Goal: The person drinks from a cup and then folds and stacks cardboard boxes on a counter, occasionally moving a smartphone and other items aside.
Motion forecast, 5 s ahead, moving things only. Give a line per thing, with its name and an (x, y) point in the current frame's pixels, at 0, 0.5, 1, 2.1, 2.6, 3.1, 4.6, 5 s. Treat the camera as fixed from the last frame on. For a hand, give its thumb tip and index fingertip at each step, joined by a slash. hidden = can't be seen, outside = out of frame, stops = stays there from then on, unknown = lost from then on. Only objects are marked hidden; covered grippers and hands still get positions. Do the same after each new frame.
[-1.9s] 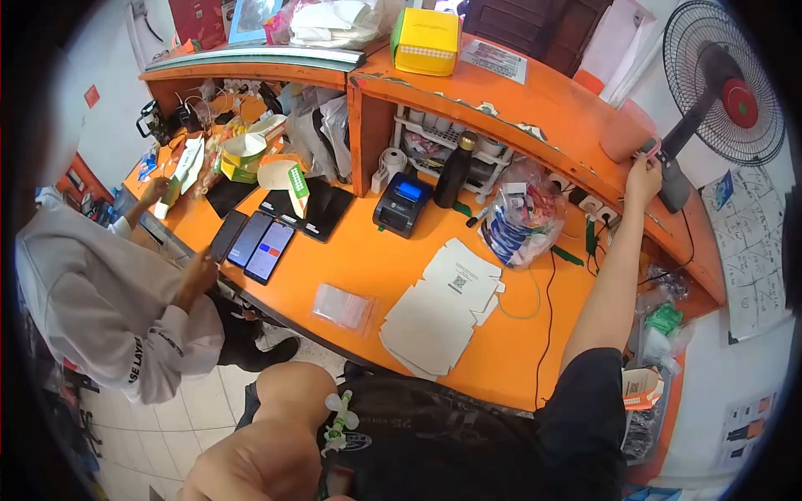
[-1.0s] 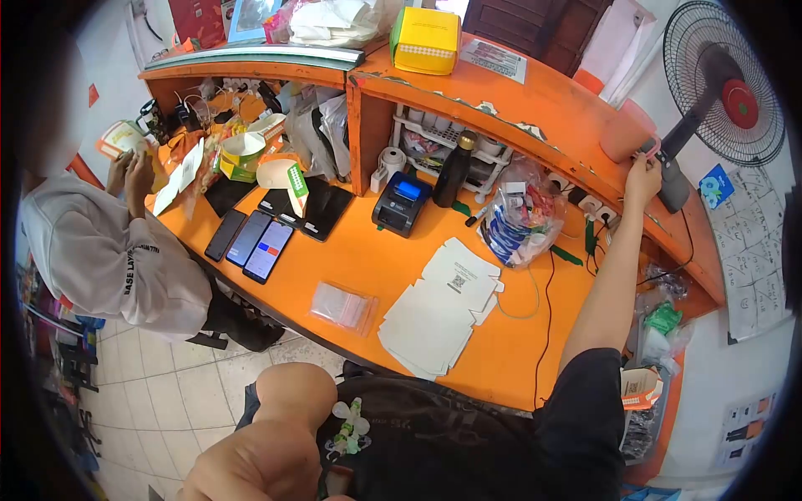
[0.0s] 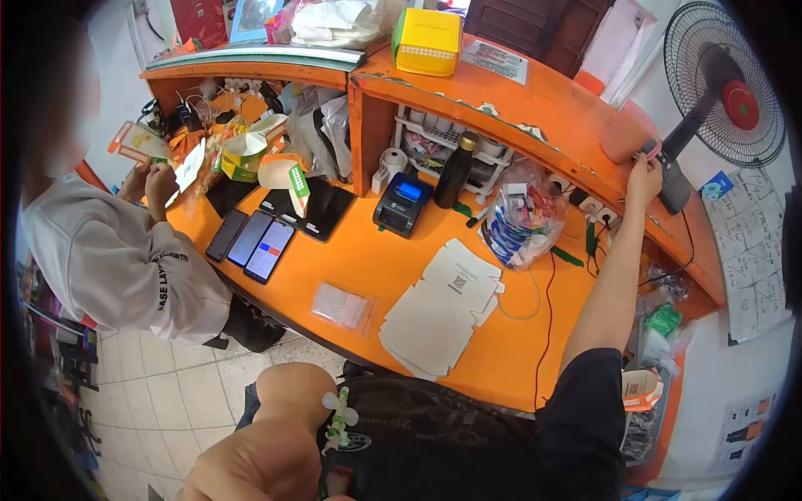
pink plastic mug: (627, 133) (629, 133) (632, 140) (494, 410) (494, 453) (509, 449) (522, 401) (640, 207)
right hand: (642, 154)/(646, 156) (663, 137)/(651, 133) (660, 138)/(661, 157) (526, 438)/(552, 418) (530, 482)/(566, 464) (575, 473)/(579, 461) (558, 432)/(567, 398) (691, 239)/(687, 209)

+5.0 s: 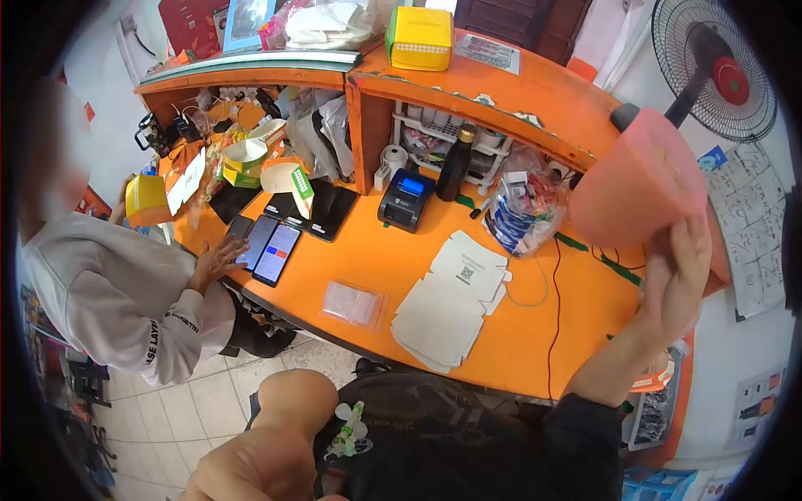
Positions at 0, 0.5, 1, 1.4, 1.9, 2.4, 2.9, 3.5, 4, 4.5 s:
pink plastic mug: (637, 182) (630, 120) stops
right hand: (688, 208)/(682, 181) (651, 118)/(648, 116) (645, 116)/(644, 120) (647, 142)/(653, 147) (654, 144)/(652, 146) (656, 140)/(649, 159) (658, 142)/(656, 143) (652, 143)/(652, 146) (652, 141)/(650, 144) (652, 138)/(645, 151)

